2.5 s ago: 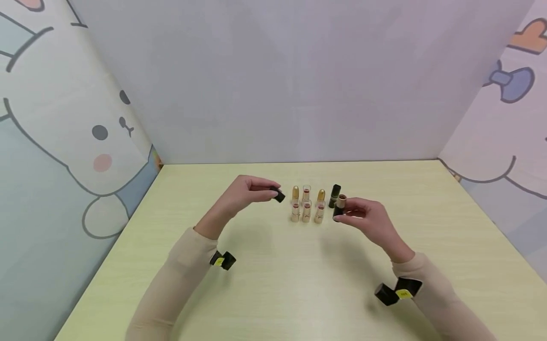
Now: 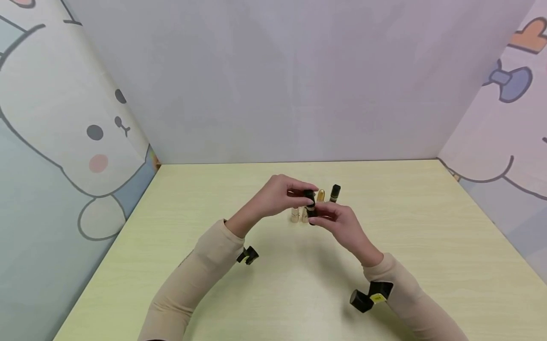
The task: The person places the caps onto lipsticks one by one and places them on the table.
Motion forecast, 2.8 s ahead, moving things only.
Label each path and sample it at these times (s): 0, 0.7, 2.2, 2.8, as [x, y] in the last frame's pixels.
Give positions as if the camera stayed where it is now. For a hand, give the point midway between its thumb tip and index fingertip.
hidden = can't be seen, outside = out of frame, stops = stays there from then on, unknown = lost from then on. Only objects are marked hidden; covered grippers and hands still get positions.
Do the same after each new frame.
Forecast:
black lipstick cap: [309, 198] [313, 197] [342, 206] [337, 207]
black and gold lipstick tube: [312, 213] [314, 213] [339, 217] [334, 216]
left hand: [316, 198] [320, 198] [286, 215] [284, 215]
right hand: [309, 215] [312, 213] [340, 220] [335, 219]

